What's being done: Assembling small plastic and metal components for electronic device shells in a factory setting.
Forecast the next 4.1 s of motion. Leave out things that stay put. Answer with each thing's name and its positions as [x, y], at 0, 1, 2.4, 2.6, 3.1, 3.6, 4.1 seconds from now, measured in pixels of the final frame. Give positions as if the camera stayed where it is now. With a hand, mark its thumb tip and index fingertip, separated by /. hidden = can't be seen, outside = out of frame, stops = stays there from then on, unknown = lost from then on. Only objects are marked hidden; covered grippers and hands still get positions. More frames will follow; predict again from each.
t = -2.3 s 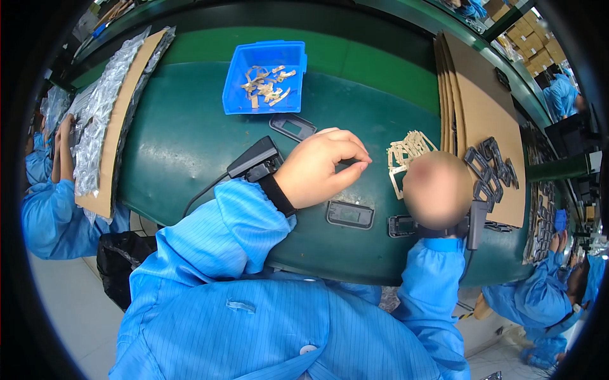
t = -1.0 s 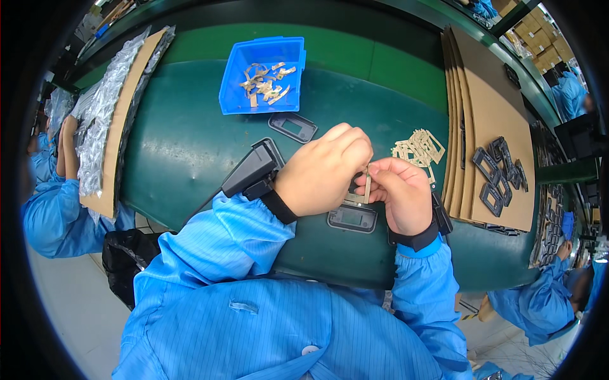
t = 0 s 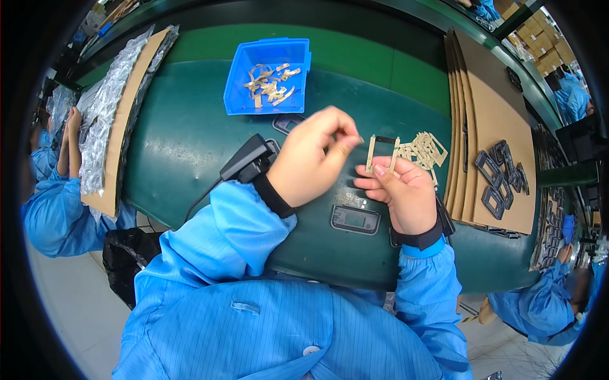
dark gray plastic device shell: [355, 219] [355, 219] [355, 219] [355, 219] [349, 234] [342, 243] [345, 242]
black adhesive frame with tan backing: [383, 157] [373, 152] [388, 155] [406, 176] [361, 237] [347, 242] [347, 242]
left hand: [354, 140]/[352, 137] [353, 157]/[356, 153] [256, 79]/[255, 73] [320, 149]/[317, 137] [333, 247]/[349, 217] [327, 261]/[337, 229] [329, 259]/[340, 236]
right hand: [377, 166]/[368, 160] [372, 170]/[366, 155] [404, 160]/[404, 148] [422, 180]/[423, 174] [381, 235]/[386, 229] [367, 233]/[369, 230] [364, 235]/[367, 231]

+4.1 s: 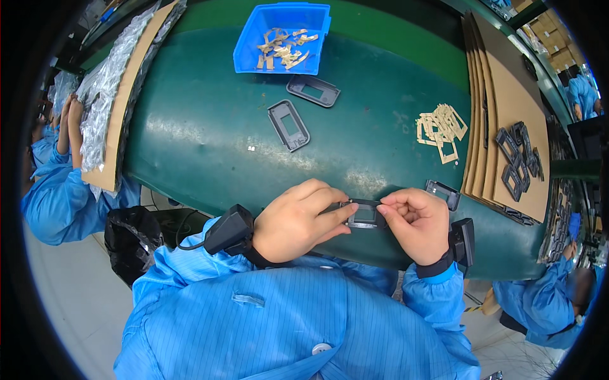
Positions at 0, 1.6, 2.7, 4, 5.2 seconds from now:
dark gray plastic device shell: [362, 215] [351, 209] [352, 213] [401, 180] [401, 180]
dark gray plastic device shell: [288, 125] [288, 125] [288, 125] [352, 199] [350, 176]
black adhesive frame with tan backing: [364, 214] [351, 208] [352, 211] [401, 181] [401, 181]
black adhesive frame with tan backing: [447, 151] [447, 151] [447, 151] [440, 153] [396, 140]
left hand: [343, 233]/[357, 207] [342, 184]/[340, 176] [348, 200]/[352, 185] [353, 213]/[362, 183] [384, 118]/[387, 100]
right hand: [381, 208]/[385, 204] [380, 197]/[385, 199] [365, 203]/[368, 197] [448, 157]/[453, 142] [400, 132]/[397, 115]

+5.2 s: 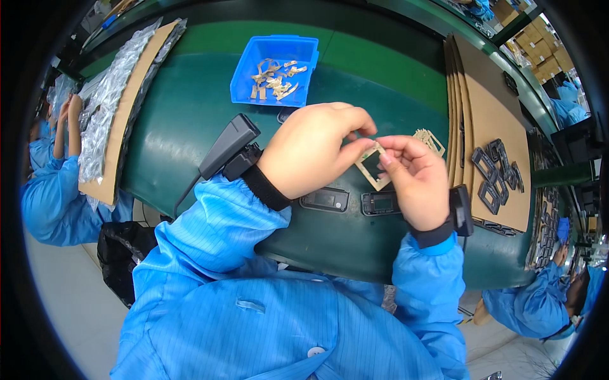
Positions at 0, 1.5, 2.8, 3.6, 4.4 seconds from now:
black adhesive frame with tan backing: [375, 166] [367, 166] [373, 141] [380, 150] [388, 148]
left hand: [364, 147]/[367, 131] [358, 149]/[358, 145] [361, 155]/[363, 147] [370, 165]/[370, 154] [370, 170]/[370, 159]
right hand: [379, 158]/[377, 143] [376, 159]/[367, 164] [376, 160]/[372, 151] [382, 166]/[372, 161] [386, 166]/[385, 172]

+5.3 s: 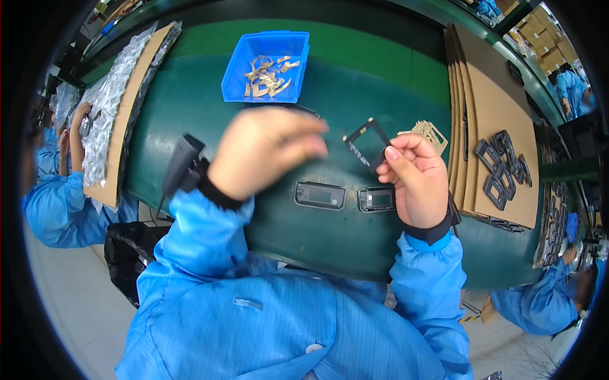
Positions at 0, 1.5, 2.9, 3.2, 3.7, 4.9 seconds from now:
dark gray plastic device shell: [320, 196] [312, 226] [308, 225] [308, 225] [310, 226] [323, 207]
black adhesive frame with tan backing: [368, 144] [320, 227] [312, 225] [312, 224] [313, 225] [325, 206]
left hand: [309, 146]/[311, 117] [304, 243]/[309, 216] [304, 229]/[304, 212] [301, 212]/[316, 185] [310, 208]/[316, 201] [321, 228]/[325, 183]
right hand: [389, 153]/[390, 147] [339, 222]/[342, 216] [342, 215]/[347, 213] [335, 217]/[340, 207] [332, 212]/[336, 207] [427, 171]/[428, 160]

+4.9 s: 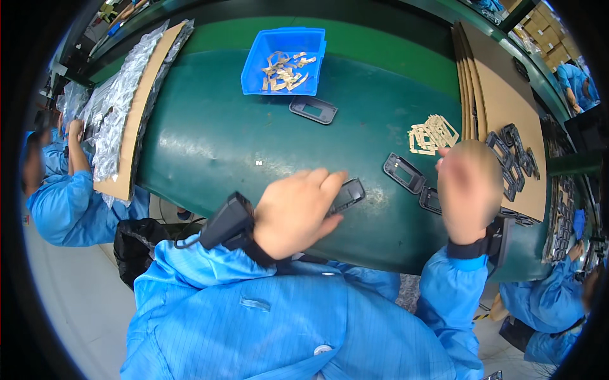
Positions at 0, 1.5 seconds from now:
dark gray plastic device shell: [343, 197] [361, 132]
dark gray plastic device shell: [313, 109] [345, 212]
black adhesive frame with tan backing: [344, 197] [361, 132]
left hand: [339, 219]/[343, 174] [353, 222]/[360, 200]
right hand: [440, 163]/[441, 153] [453, 154]/[454, 140]

